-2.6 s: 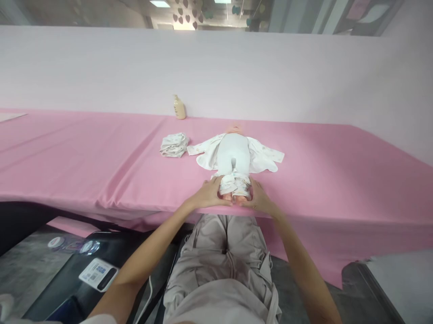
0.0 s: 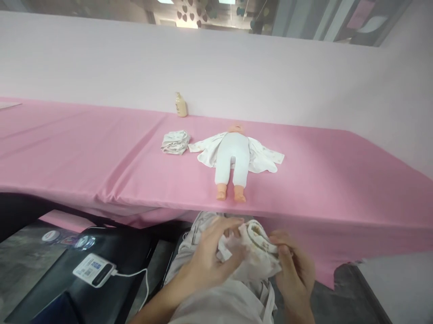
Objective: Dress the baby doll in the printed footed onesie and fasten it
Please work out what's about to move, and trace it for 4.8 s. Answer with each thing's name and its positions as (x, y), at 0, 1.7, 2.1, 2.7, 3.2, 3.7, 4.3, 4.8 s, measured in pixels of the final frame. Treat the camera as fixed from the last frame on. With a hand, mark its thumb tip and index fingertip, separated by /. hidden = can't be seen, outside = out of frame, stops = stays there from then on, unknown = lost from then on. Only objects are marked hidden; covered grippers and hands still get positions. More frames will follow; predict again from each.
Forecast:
white baby pants with yellow print: (250, 250) (153, 141) (133, 144) (164, 165) stops
white baby shirt with faint yellow print: (260, 157) (260, 157) (260, 157) (260, 157) (257, 151) (257, 152) (218, 152) (210, 149)
left hand: (245, 251)/(247, 224) (147, 140)/(155, 129) (132, 142)/(142, 142) (207, 143)/(204, 136) (215, 141)/(215, 138) (215, 139)/(214, 136) (204, 140)/(204, 138) (227, 132)/(229, 133)
right hand: (276, 245)/(267, 243) (239, 280)/(236, 278) (237, 275)/(234, 277) (229, 194)/(227, 198) (218, 142)/(220, 138) (219, 140)/(222, 135) (233, 132)/(238, 125) (231, 132)/(234, 128)

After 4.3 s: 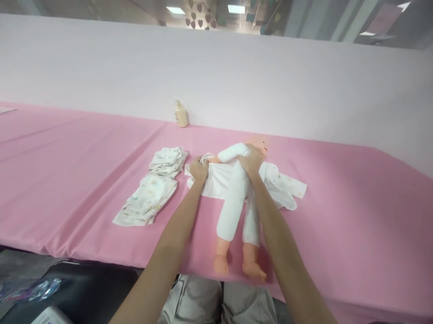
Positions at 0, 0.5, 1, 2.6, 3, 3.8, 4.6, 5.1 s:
baby doll with white cloth body: (245, 173) (245, 174) (244, 178) (198, 155) (201, 158) stops
white baby shirt with faint yellow print: (220, 181) (210, 176) (278, 187) (250, 186) (274, 216) hidden hidden outside
left hand: (204, 161)/(203, 158) (233, 155)/(234, 156) (245, 165)/(225, 154) (194, 148)/(188, 141) (242, 200)/(256, 180) outside outside outside
right hand: (240, 155)/(246, 145) (237, 155)/(240, 148) (259, 168)/(259, 162) (284, 188)/(282, 181) (306, 223)/(310, 221) unknown

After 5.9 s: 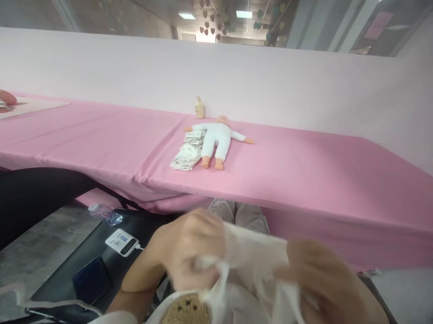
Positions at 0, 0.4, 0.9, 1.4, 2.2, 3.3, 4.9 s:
white baby shirt with faint yellow print: (250, 265) (246, 226) (240, 231) (231, 222) (228, 220) (233, 224) (240, 223)
left hand: (225, 273)/(212, 267) (238, 207)/(235, 204) (233, 199)/(233, 201) (242, 202)/(243, 193) (234, 197)/(228, 199) (222, 218)/(220, 203) (211, 210)/(213, 196)
right hand: (283, 256)/(266, 249) (269, 210)/(263, 222) (262, 200)/(262, 206) (247, 202)/(246, 206) (242, 213)/(250, 213) (254, 219)/(247, 218) (271, 229)/(264, 228)

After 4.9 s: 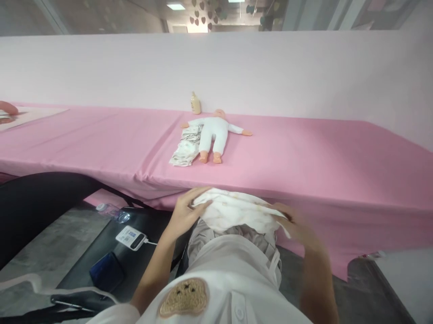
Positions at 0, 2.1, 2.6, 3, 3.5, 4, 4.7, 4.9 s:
white baby shirt with faint yellow print: (237, 212) (222, 212) (216, 209) (182, 139) (188, 148) (190, 149) (184, 148) (184, 148)
white baby top with green print: (191, 133) (191, 133) (191, 133) (191, 133) (191, 133) (191, 133) (194, 121) (186, 105)
folded white garment with green print: hidden hidden hidden hidden hidden hidden (194, 130) (187, 118)
left hand: (208, 202)/(209, 188) (219, 212)/(222, 193) (210, 201)/(213, 184) (179, 154)/(185, 141) (187, 148)/(186, 146) (189, 148)/(190, 146) (195, 121)/(191, 118) (181, 104)/(176, 98)

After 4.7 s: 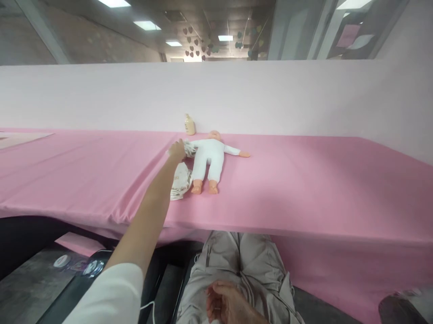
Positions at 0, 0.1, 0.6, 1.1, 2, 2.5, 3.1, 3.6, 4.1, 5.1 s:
white baby top with green print: (187, 148) (178, 132) (263, 234) (270, 216) (288, 173) (272, 157) (251, 135) (248, 151) (274, 145) (249, 153)
folded white garment with green print: (188, 154) (180, 142) (264, 247) (295, 226) (333, 200) stops
left hand: (189, 145)/(185, 141) (173, 128)/(167, 122) (262, 280)/(283, 264) (263, 308)/(275, 292) (275, 182)/(273, 163) (272, 132)/(274, 144) (229, 125)/(231, 120) (252, 127)/(253, 123) (254, 140)/(249, 144) (250, 140)/(256, 121)
right hand: (213, 286)/(209, 292) (212, 289)/(210, 293) (267, 244)/(263, 228) unknown

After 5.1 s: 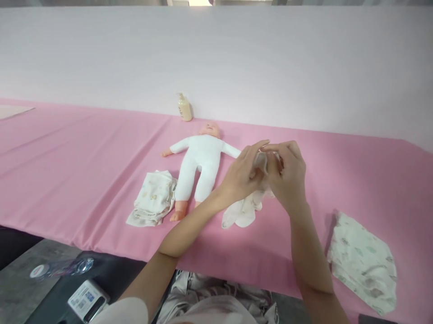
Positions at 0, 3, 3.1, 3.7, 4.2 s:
baby doll with white cloth body: (202, 157) (208, 148) (221, 139) (262, 185) (259, 183)
white baby top with green print: (250, 196) (272, 196) stops
right hand: (273, 154)/(262, 154) (220, 156)/(223, 143) (235, 152)/(238, 140) (276, 191)/(278, 180) (246, 167)/(242, 160)

